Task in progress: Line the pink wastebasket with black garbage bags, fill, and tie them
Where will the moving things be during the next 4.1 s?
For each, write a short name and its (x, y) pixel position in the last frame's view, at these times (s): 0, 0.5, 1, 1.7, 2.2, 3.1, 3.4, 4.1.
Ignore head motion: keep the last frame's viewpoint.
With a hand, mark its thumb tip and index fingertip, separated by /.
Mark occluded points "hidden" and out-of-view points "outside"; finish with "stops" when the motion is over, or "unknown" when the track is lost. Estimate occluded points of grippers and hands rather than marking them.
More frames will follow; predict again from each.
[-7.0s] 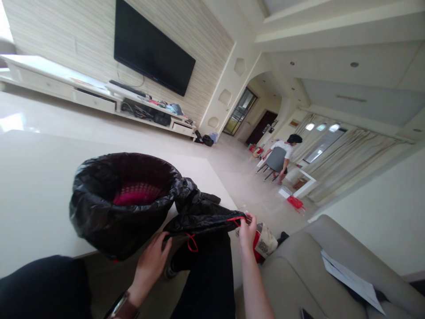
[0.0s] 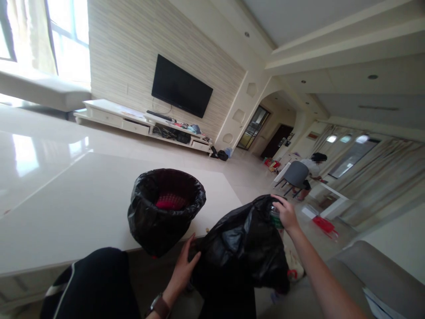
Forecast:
black garbage bag with red drawstring: (244, 246) (246, 205) (246, 212) (240, 215) (244, 201) (244, 195) (239, 200) (231, 212)
clear plastic bottle with green label: (276, 215) (272, 212) (272, 205) (278, 227) (274, 218) (280, 196) (277, 224) (281, 266)
left hand: (199, 251)/(194, 236) (198, 254)/(199, 241) (197, 257)/(199, 246) (199, 259)/(202, 251) (199, 260)/(202, 253) (199, 265)/(202, 258) (199, 268)/(203, 260) (194, 273)/(200, 264)
right hand: (275, 202)/(271, 196) (276, 193)/(277, 184) (278, 195)/(278, 187) (268, 192)/(264, 188) (281, 189)/(273, 179) (285, 166)/(274, 160) (275, 191)/(267, 183) (252, 227)/(250, 220)

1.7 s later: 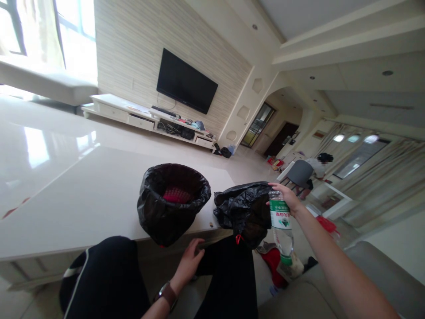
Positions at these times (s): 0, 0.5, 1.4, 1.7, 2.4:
black garbage bag with red drawstring: (244, 210) (248, 197) (248, 191) (243, 195) (234, 207)
clear plastic bottle with green label: (281, 222) (278, 213) (284, 193) (280, 220) (282, 259)
left hand: (203, 250)/(206, 243) (203, 251)/(206, 245) (203, 255)/(206, 249) (203, 258)/(207, 251) (198, 262)/(203, 254)
right hand: (272, 188)/(268, 184) (285, 185)/(278, 175) (290, 163)/(279, 156) (279, 187)/(271, 180) (255, 222)/(252, 216)

